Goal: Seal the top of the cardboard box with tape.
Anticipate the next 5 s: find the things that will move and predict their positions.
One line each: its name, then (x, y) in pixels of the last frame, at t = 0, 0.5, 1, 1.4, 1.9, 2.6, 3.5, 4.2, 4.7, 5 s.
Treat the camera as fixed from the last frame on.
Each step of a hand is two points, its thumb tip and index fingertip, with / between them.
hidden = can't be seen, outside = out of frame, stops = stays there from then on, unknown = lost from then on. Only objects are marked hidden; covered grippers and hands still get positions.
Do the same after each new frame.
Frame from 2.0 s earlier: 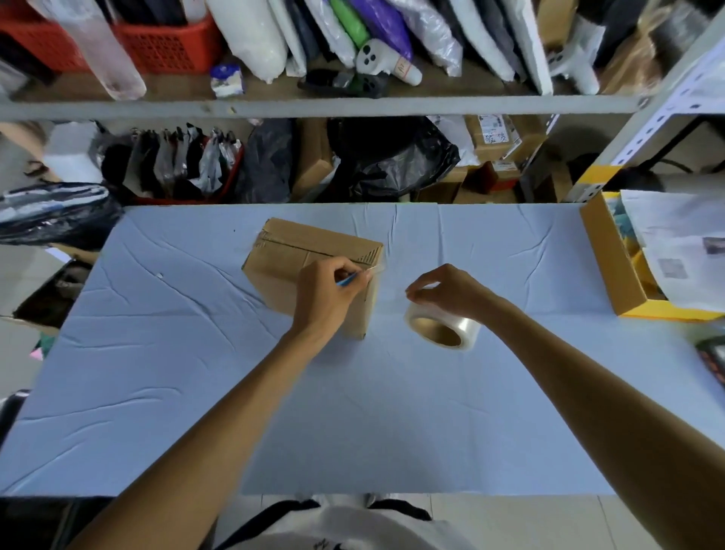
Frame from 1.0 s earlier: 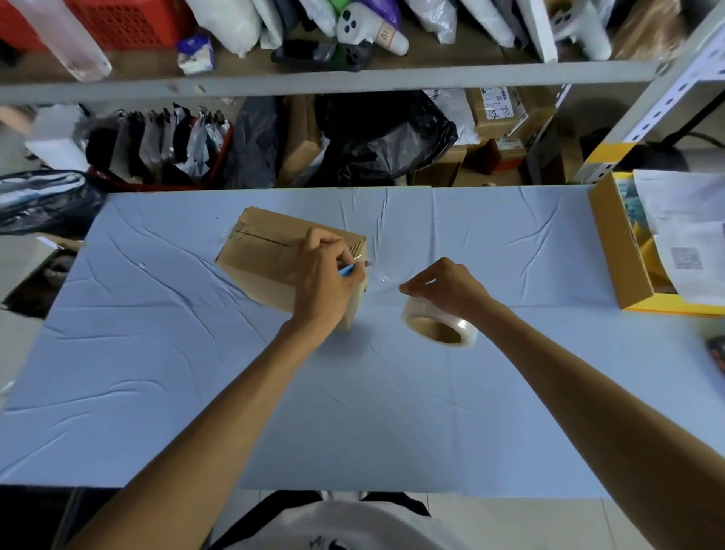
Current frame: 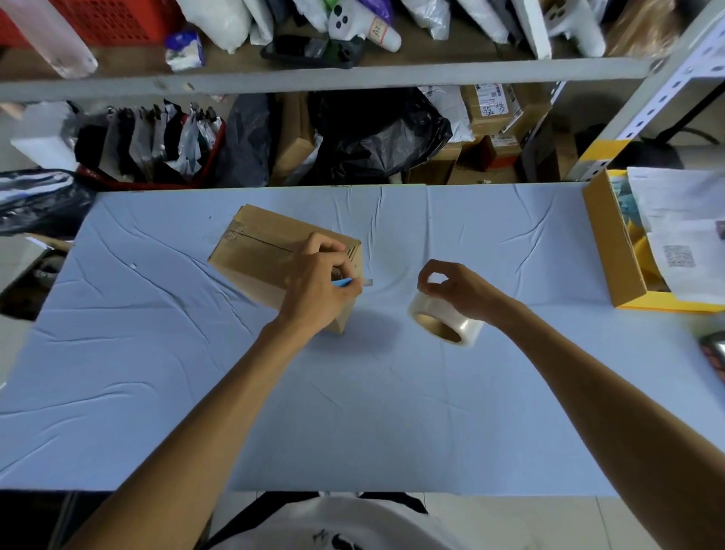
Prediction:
brown cardboard box: (285, 264) (285, 264) (287, 265) (287, 266) (287, 266) (282, 267) (293, 264) (296, 264) (281, 282) (277, 283)
roll of clear tape: (445, 319) (437, 331) (411, 303) (413, 317) stops
small blue-handled knife: (347, 281) (347, 285) (347, 285) (321, 295) (308, 372) (299, 370) stops
left hand: (359, 280)/(351, 283) (358, 284)/(349, 287) (355, 284)/(345, 287) (337, 290)/(323, 297) (310, 368)/(305, 374) (328, 255)/(322, 239) (358, 270)/(351, 236) (371, 284)/(358, 234) (330, 315)/(329, 234) (330, 291)/(357, 234)
right hand: (421, 282)/(421, 290) (417, 303)/(432, 300) (420, 322)/(405, 287) (421, 334)/(405, 309) (358, 263)/(358, 269) (359, 267)/(363, 250) (350, 269)/(379, 257) (366, 283)/(364, 270) (353, 266)/(359, 266) (330, 284)/(343, 267)

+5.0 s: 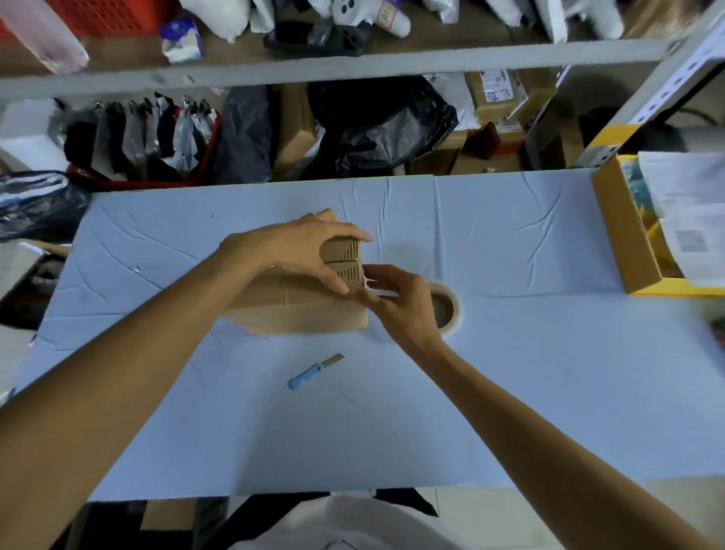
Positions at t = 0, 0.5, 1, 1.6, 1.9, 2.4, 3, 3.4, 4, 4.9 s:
brown cardboard box: (294, 286) (288, 286) (277, 295) (272, 303) (272, 300) (267, 294) stops
roll of clear tape: (435, 310) (435, 310) (435, 310) (435, 310) (430, 311) (423, 239) (406, 211) (400, 210) (411, 214) (398, 206)
left hand: (350, 292)/(374, 232) (348, 291)/(365, 249) (343, 277)/(353, 240) (336, 283)/(347, 245) (337, 279)/(354, 237) (362, 233)/(388, 169) (362, 215)/(363, 173) (350, 195)/(352, 178) (347, 185)/(352, 185) (356, 179)/(350, 202)
right hand: (350, 285)/(361, 267) (356, 286)/(361, 268) (352, 281)/(352, 264) (359, 283)/(356, 285) (433, 369)/(435, 334) (411, 275)/(418, 261) (385, 251)/(393, 233) (377, 248)/(387, 230) (380, 239)/(393, 226) (364, 225)/(384, 215)

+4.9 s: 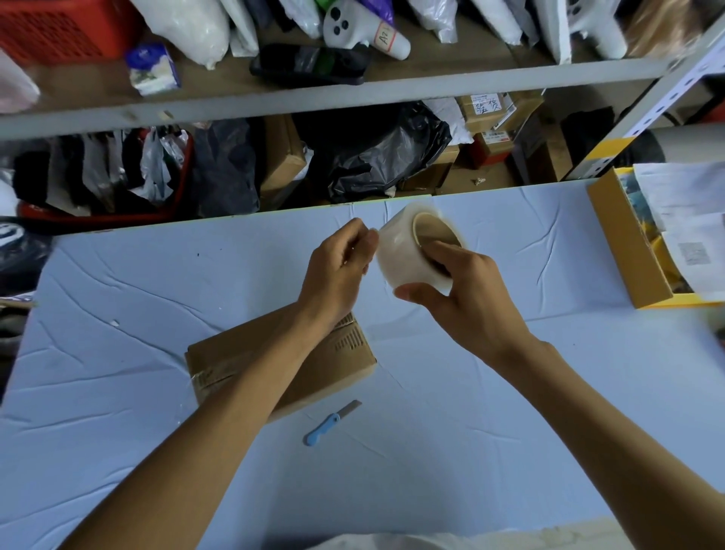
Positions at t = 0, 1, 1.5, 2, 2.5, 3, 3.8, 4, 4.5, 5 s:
roll of clear tape: (421, 252) (413, 271) (416, 287) (429, 310) (445, 355) (427, 442) (411, 437) (409, 433) (411, 430) (414, 428)
left hand: (380, 230)/(375, 256) (385, 244)/(351, 192) (386, 235)/(380, 237) (372, 238)/(371, 240) (361, 248)/(350, 243) (347, 257)/(336, 257) (341, 274)/(331, 269) (340, 276)/(330, 271) (347, 274)/(335, 249) (351, 287)/(348, 277)
right hand: (395, 283)/(414, 270) (385, 273)/(403, 268) (387, 277)/(419, 288) (430, 295)/(440, 316) (422, 316)/(459, 338) (387, 362)/(439, 393) (381, 363)/(427, 393) (377, 360)/(426, 389) (369, 358)/(417, 387) (367, 363)/(398, 396)

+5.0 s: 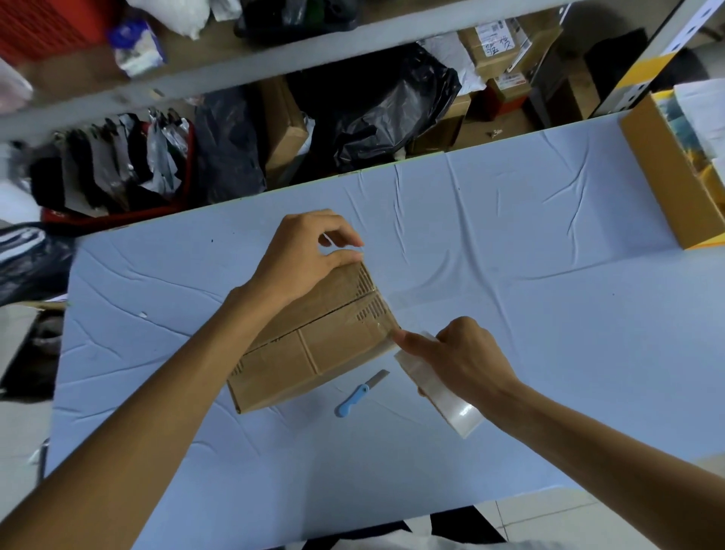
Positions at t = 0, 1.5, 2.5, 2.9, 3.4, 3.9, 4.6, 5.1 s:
brown cardboard box: (308, 335) (307, 329) (304, 322) (297, 288) stops
roll of clear tape: (444, 389) (441, 369) (432, 341) (423, 323) (443, 336) (446, 335) (468, 347) (462, 342)
left hand: (364, 251)/(361, 242) (359, 250)/(380, 255) (363, 324)/(382, 274) (357, 290)/(373, 241) (360, 282)/(371, 234) (358, 276)/(375, 237) (382, 242)/(380, 245) (386, 245)/(394, 255)
right hand: (388, 327)/(425, 360) (387, 318)/(434, 349) (382, 296)/(423, 323) (370, 275)/(419, 297) (398, 293)/(450, 313) (411, 304)/(442, 283) (431, 314)/(431, 303) (437, 308)/(439, 294)

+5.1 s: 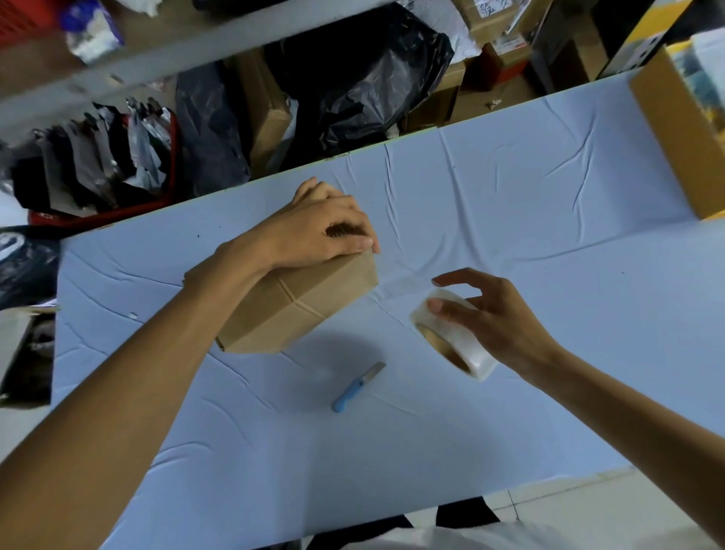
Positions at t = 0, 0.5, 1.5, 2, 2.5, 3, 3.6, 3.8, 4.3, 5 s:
roll of clear tape: (455, 335) (450, 338) (468, 352) (462, 355) (451, 346) (461, 354) (467, 362) (464, 365) (486, 357) (478, 358)
small blue-handled knife: (357, 387) (357, 387) (357, 387) (357, 387) (376, 376) (353, 286) (368, 280) (369, 281) (361, 277) (347, 270)
left hand: (371, 233)/(381, 244) (376, 243)/(373, 238) (369, 244)/(373, 224) (370, 316)/(379, 312) (371, 379)/(362, 384) (378, 285)/(356, 293) (388, 280)/(368, 289) (389, 287)/(372, 291) (370, 303)/(356, 313) (374, 262)/(346, 278)
right hand: (427, 299)/(430, 283) (423, 305)/(426, 286) (426, 319)/(438, 327) (434, 320)/(427, 305) (422, 309)/(416, 298) (433, 297)/(427, 299) (437, 310)/(430, 306) (434, 313)/(426, 309) (452, 302)/(447, 298) (444, 303)/(439, 297)

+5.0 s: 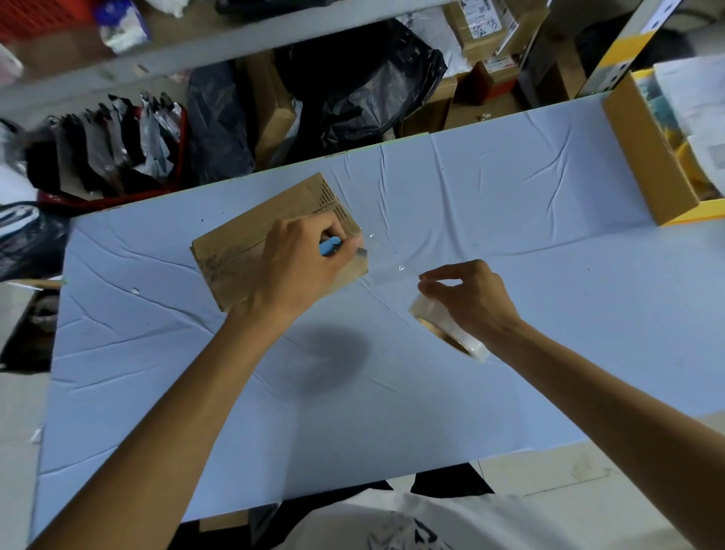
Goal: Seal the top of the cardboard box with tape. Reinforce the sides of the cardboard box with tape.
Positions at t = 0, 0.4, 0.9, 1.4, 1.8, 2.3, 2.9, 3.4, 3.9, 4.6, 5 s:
roll of clear tape: (450, 325) (445, 325) (438, 323) (453, 320) (484, 333) (457, 322) (447, 305) stops
small blue-handled knife: (339, 246) (353, 254) (357, 263) (350, 271) (349, 267) (349, 268) (347, 269) (345, 306) (364, 352) (346, 348) (346, 348)
left hand: (362, 234)/(337, 249) (370, 249)/(354, 253) (365, 266)/(353, 270) (364, 277)/(348, 280) (363, 272)/(346, 276) (364, 272)/(347, 276) (360, 272)/(345, 276) (372, 322)/(354, 315) (363, 347)/(355, 330) (369, 242)/(350, 208) (368, 248)/(350, 216)
right hand: (423, 278)/(419, 275) (418, 278)/(416, 275) (409, 276)/(407, 273) (428, 280)/(422, 284) (461, 294)/(462, 302) (440, 295)/(449, 293) (441, 332)/(422, 286) (414, 261)/(416, 249) (380, 221)/(373, 236) (368, 245)/(375, 233) (373, 243)/(370, 247)

